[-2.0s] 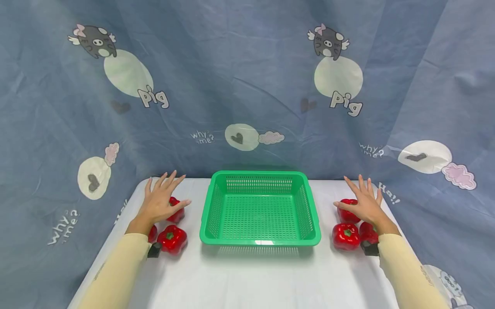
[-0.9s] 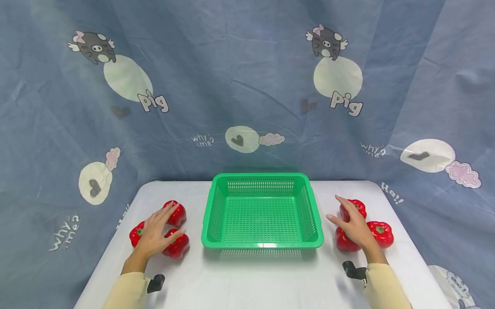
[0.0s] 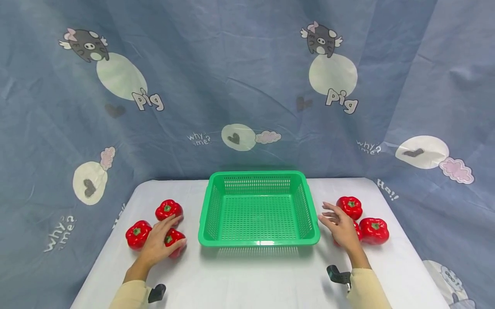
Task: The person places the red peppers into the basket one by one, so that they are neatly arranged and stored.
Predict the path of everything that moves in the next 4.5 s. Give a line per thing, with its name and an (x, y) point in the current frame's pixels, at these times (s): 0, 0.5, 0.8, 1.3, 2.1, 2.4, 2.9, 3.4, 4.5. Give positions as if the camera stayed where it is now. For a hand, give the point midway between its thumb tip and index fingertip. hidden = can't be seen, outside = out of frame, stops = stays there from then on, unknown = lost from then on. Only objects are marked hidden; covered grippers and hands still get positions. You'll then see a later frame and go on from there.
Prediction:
red bell pepper: (173, 243) (173, 243) (173, 243) (173, 243) (173, 241) (174, 242) (175, 239) (172, 223) (184, 198)
left hand: (176, 228) (176, 231) (176, 233) (177, 234) (173, 237) (174, 237) (174, 233) (172, 218) (183, 194)

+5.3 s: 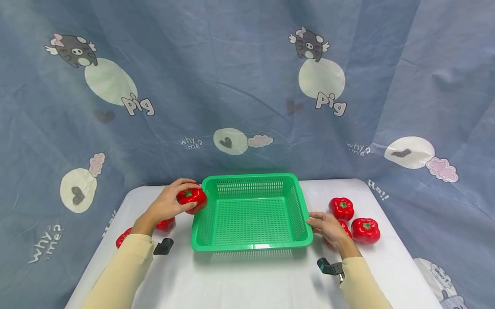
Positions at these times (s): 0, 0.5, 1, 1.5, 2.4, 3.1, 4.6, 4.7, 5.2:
red bell pepper: (192, 199) (205, 192) (214, 193) (220, 195) stops
left hand: (192, 196) (205, 189) (213, 190) (218, 194) (219, 200) (219, 198) (179, 202) (173, 205) (145, 222)

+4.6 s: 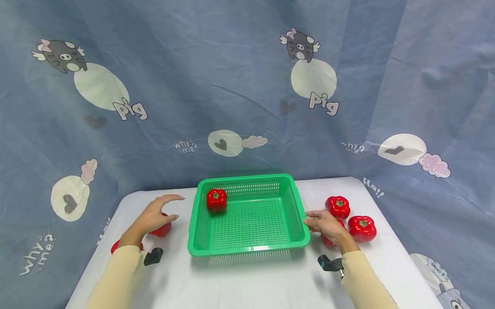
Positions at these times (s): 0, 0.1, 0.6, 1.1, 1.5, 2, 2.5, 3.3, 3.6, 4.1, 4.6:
red bell pepper: (125, 249) (125, 249) (125, 249) (125, 249) (125, 249) (129, 252) (130, 252) (134, 234) (144, 226) (157, 217) (174, 206)
left hand: (174, 206) (168, 209) (140, 227) (135, 241) (135, 243) (132, 248) (132, 247) (137, 231) (145, 224) (159, 213) (173, 205)

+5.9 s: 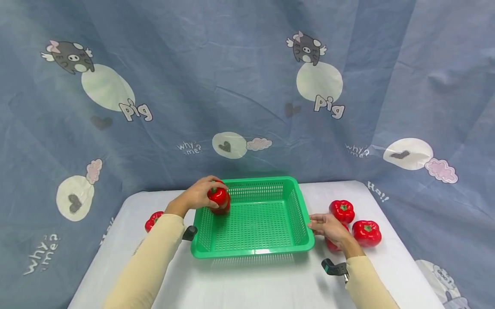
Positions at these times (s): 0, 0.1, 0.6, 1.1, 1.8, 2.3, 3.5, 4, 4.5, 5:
red bell pepper: (217, 196) (219, 195) (228, 194) (233, 192) (242, 192) (243, 196) stops
left hand: (216, 198) (217, 197) (227, 197) (232, 194) (241, 193) (240, 197) (241, 202) (239, 200) (221, 189) (191, 191)

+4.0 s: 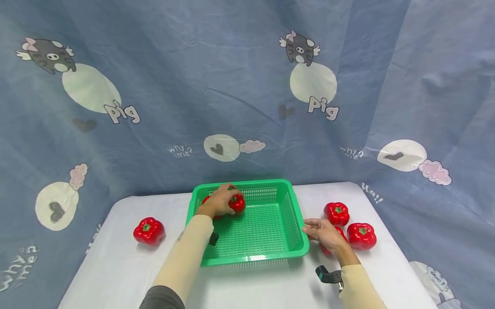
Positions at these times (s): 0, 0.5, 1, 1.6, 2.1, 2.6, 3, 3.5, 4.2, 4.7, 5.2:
red bell pepper: (149, 232) (149, 232) (149, 232) (149, 232) (149, 232) (149, 233) (148, 233) (149, 233) (153, 224) (158, 216) (162, 210)
left hand: (232, 204) (213, 193) (182, 196) (167, 213) (159, 227) (154, 232) (152, 233) (152, 232) (155, 222) (160, 213) (165, 203)

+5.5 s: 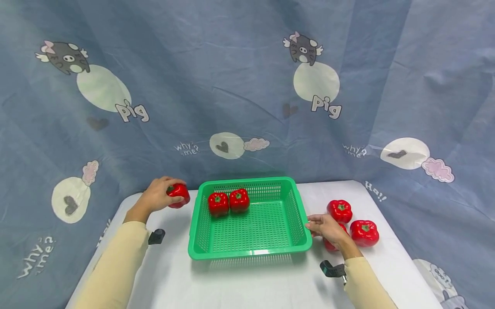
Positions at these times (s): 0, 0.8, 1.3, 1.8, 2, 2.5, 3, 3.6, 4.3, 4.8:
red bell pepper: (177, 195) (198, 188) (216, 185) (229, 182) (236, 182) (250, 186) (256, 187) (261, 192) (262, 196) (261, 197)
left hand: (177, 192) (198, 187) (214, 185) (228, 182) (235, 182) (249, 186) (255, 187) (260, 191) (261, 196) (261, 198)

